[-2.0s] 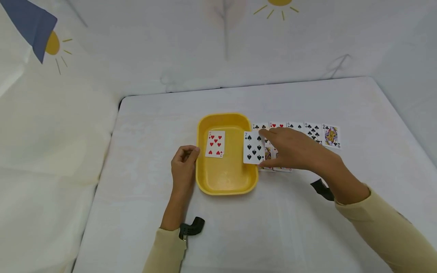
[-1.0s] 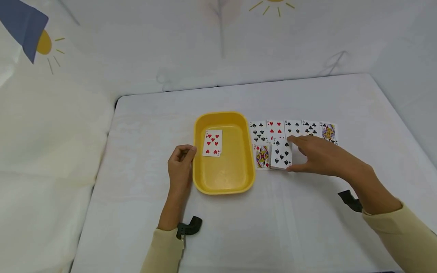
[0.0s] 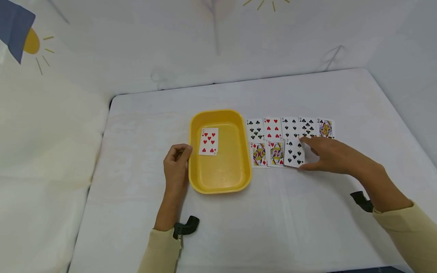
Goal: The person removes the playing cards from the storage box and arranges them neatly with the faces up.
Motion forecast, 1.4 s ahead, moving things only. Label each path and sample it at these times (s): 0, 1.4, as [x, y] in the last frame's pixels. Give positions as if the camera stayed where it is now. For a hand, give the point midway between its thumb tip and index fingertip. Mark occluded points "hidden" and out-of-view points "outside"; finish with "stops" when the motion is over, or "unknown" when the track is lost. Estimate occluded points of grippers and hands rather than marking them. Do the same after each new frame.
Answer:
right hand: [304, 157] [285, 149]

